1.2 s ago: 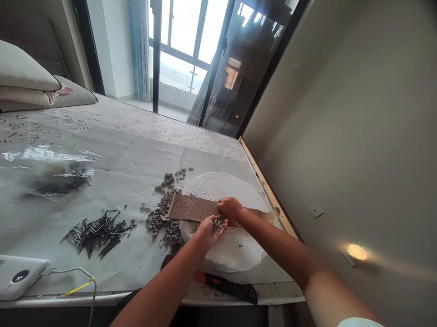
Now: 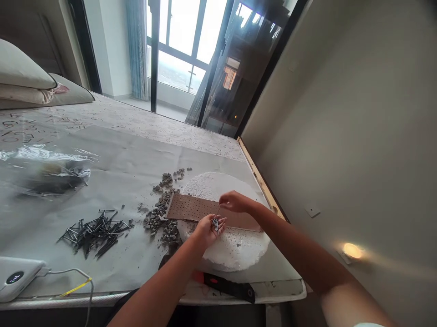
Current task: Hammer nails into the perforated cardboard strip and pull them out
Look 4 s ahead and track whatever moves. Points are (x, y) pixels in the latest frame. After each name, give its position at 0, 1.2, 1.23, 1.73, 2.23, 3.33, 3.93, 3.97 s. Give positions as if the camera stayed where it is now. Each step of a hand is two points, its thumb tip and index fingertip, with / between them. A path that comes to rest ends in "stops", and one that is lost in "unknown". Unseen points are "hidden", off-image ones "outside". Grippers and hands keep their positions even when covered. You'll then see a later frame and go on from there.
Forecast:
red and black claw hammer: (209, 279) (209, 279) (209, 279) (209, 279) (209, 279) (203, 278) (245, 286) (253, 283)
small bunch of nails: (216, 223) hidden hidden hidden (144, 261) (145, 257) stops
dark metal nail: hidden hidden hidden hidden hidden (152, 233) (195, 193) (200, 197)
left hand: (217, 217)/(220, 214) (164, 247)/(169, 243) (160, 248)/(166, 243) (144, 256)/(150, 248) (142, 252)/(143, 243) (162, 233)/(158, 230) (199, 195)/(196, 193) (204, 196)/(200, 194)
right hand: (221, 206)/(219, 208) outside outside outside outside (238, 308)/(232, 293) outside outside

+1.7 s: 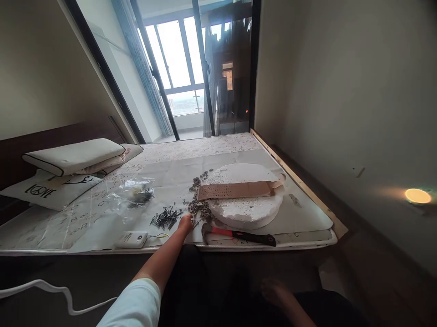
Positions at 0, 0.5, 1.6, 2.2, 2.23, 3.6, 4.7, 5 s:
red and black claw hammer: (235, 234) (235, 234) (231, 233) (249, 223) (254, 220) (257, 183) (253, 187) (250, 193)
dark metal nail: hidden hidden (190, 208) (201, 176) (205, 177) (230, 183) stops
left hand: (191, 224)/(194, 220) (191, 223)/(190, 218) (195, 206)/(194, 206) (202, 175)/(203, 176) (205, 175)/(206, 176) (233, 182)/(233, 185) stops
right hand: (263, 280)/(263, 282) (262, 276)/(262, 277) (253, 242)/(249, 235) (265, 255)/(273, 256) (267, 254)/(276, 255) (257, 201)/(265, 202) (256, 204)/(259, 202) (256, 206)/(259, 203)

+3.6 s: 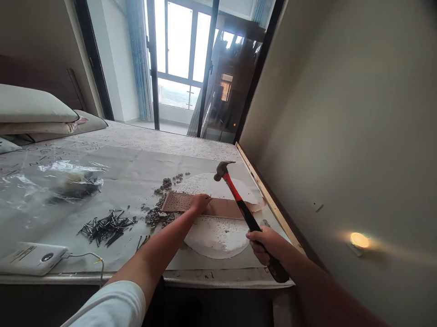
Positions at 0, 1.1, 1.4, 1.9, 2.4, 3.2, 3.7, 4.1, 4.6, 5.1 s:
red and black claw hammer: (244, 210) (238, 213) (233, 219) (235, 210) (240, 212) (232, 220) (235, 216) (235, 216) (235, 219) (235, 239)
left hand: (213, 198)/(211, 201) (212, 199)/(210, 202) (212, 199)/(210, 202) (211, 199)/(210, 203) (211, 200)/(209, 203) (211, 200)/(208, 203) (212, 201)/(209, 204) (211, 201)/(208, 200) (208, 201)/(207, 193) (171, 196)/(176, 194)
right hand: (244, 237)/(254, 239) (241, 239)/(247, 237) (239, 241)/(245, 238) (239, 241)/(244, 237) (240, 239)/(245, 236) (240, 244)/(244, 239) (239, 244)/(244, 240) (238, 246)/(243, 243) (238, 247)/(242, 244) (237, 284)/(243, 285)

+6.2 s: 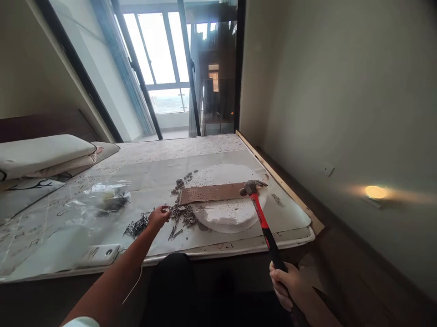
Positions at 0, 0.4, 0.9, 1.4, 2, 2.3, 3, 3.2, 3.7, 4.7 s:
red and black claw hammer: (268, 234) (265, 225) (264, 222) (264, 219) (241, 189) (233, 198) (233, 197) (237, 188) (237, 191) (247, 215)
dark metal nail: (168, 210) (210, 185) (217, 185) (218, 185) (218, 187) (217, 188) (217, 188) (217, 186) (217, 190) hidden
left hand: (173, 212)/(171, 209) (213, 185)/(211, 189) (218, 182)/(217, 187) (219, 183)/(218, 187) (220, 186)/(219, 188) (220, 186)/(219, 190) (220, 187)/(219, 190) (220, 187)/(220, 189) (216, 187)/(216, 184) unknown

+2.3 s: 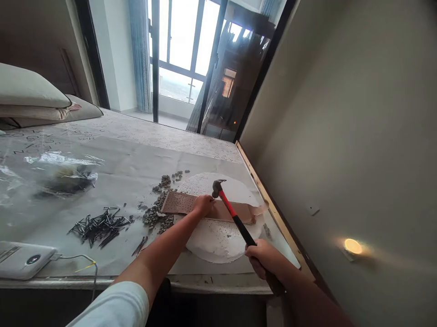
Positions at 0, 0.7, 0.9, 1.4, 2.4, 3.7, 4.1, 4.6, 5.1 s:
red and black claw hammer: (241, 228) (240, 227) (247, 216) (246, 220) (251, 254) (250, 259) (247, 251) stops
dark metal nail: hidden hidden hidden hidden hidden (191, 202) (218, 192) (218, 198) (219, 199)
right hand: (247, 254)/(254, 252) (247, 254)/(251, 251) (250, 250)/(253, 249) (250, 252)/(252, 249) (254, 291)/(257, 289) (245, 286)/(255, 301) (243, 285)/(252, 300) (245, 288)/(251, 299) (249, 288)/(257, 305)

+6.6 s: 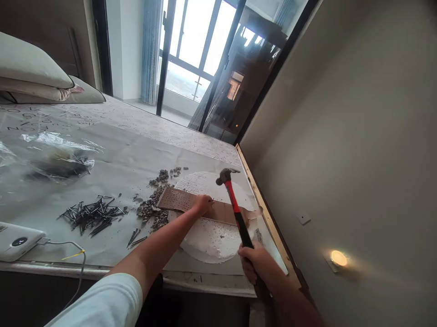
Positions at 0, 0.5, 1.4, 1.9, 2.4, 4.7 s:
red and black claw hammer: (242, 225) (235, 236) (245, 227) (248, 253) (253, 295) (257, 255)
left hand: (215, 202)/(212, 205) (215, 202)/(211, 206) (210, 200)/(210, 195) (195, 188)/(198, 187) (141, 243)/(140, 243) (220, 202)/(216, 206)
right hand: (237, 254)/(241, 254) (237, 260)/(241, 258) (240, 256)/(244, 256) (246, 302)/(252, 309) outside (257, 304)/(262, 309)

